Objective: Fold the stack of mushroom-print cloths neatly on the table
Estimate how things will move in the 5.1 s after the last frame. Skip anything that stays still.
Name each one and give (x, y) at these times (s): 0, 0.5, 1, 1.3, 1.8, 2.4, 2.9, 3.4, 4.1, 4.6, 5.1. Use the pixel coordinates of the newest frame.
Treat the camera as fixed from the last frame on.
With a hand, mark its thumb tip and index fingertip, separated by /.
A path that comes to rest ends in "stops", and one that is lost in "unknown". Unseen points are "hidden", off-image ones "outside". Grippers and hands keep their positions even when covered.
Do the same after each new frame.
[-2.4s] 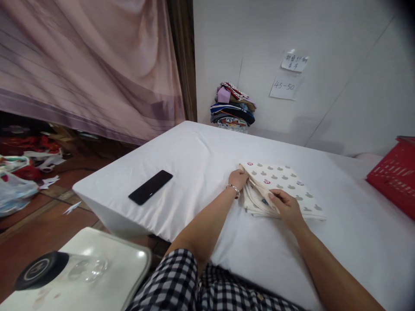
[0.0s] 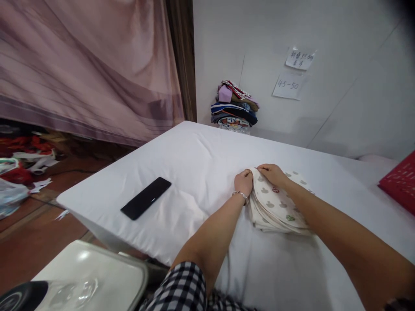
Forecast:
left hand: (251, 173)/(255, 174) (252, 173)/(254, 173) (251, 169)/(253, 175) (250, 169)/(249, 177) (251, 171)/(252, 177) (253, 171)/(254, 176) (248, 172)/(250, 177) (247, 172)/(249, 175) (246, 170)/(247, 174) stops
right hand: (258, 169)/(254, 171) (260, 168)/(257, 170) (259, 171)/(255, 171) (260, 170)/(256, 171) (260, 171)/(256, 171) (259, 171)/(254, 171) (276, 167)/(272, 165) (300, 177)/(300, 183) (301, 177)/(298, 178) (273, 214)/(270, 215) (278, 215)/(268, 211)

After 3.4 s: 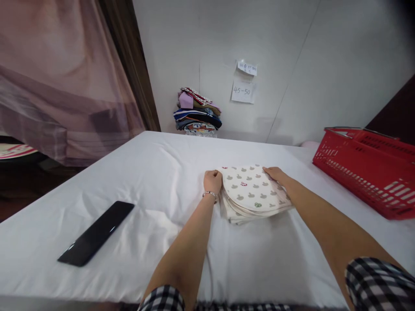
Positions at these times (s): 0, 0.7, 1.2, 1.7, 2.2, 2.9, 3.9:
right hand: (263, 169)/(264, 174) (263, 169)/(261, 170) (244, 208)/(243, 209) (249, 207)/(241, 206) (247, 212)/(244, 214) (250, 211)/(242, 213) (246, 216)/(231, 211)

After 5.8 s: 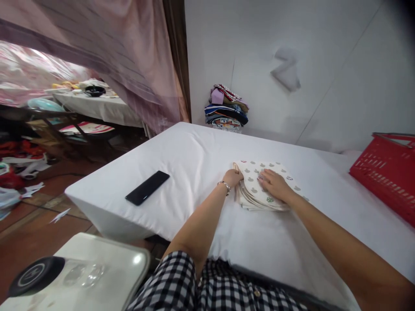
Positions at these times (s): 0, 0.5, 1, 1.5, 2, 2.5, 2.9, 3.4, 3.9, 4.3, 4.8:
right hand: (260, 179)/(258, 174) (278, 163)/(278, 162) (281, 164)/(280, 167) stops

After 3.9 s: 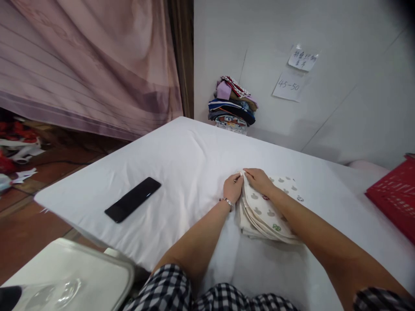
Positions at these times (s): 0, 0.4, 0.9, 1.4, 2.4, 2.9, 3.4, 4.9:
left hand: (242, 177)/(244, 175) (241, 179)/(243, 179) (240, 178)/(238, 175) (241, 179)/(239, 176) (236, 176)/(236, 179) (236, 177)/(238, 177) (238, 174)/(240, 178) (239, 183)/(233, 166)
right hand: (245, 174)/(241, 174) (248, 178)/(244, 171) (248, 203)/(241, 192) (242, 216)/(240, 201) stops

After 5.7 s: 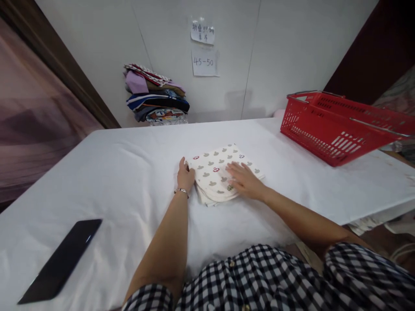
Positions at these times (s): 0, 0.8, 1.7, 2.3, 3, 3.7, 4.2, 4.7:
folded cream mushroom-print cloth: (223, 172) (224, 174) (225, 173) (228, 172) (238, 162) stops
right hand: (229, 184)/(223, 172) (204, 172)/(200, 162) (215, 159)/(214, 151) (236, 154)/(239, 148) (249, 152)/(250, 153) (241, 160)/(239, 156) (226, 176)/(227, 181) (224, 184)/(222, 182)

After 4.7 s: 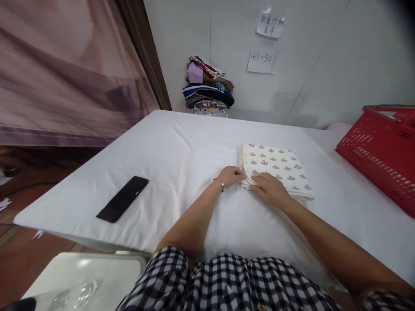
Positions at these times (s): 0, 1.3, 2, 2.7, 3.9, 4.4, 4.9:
right hand: (254, 186)/(252, 183) (258, 179)/(254, 180) (253, 180)/(253, 182) (252, 178)/(252, 180) (250, 177)/(249, 181) (244, 182)/(249, 181) (252, 177)/(254, 178)

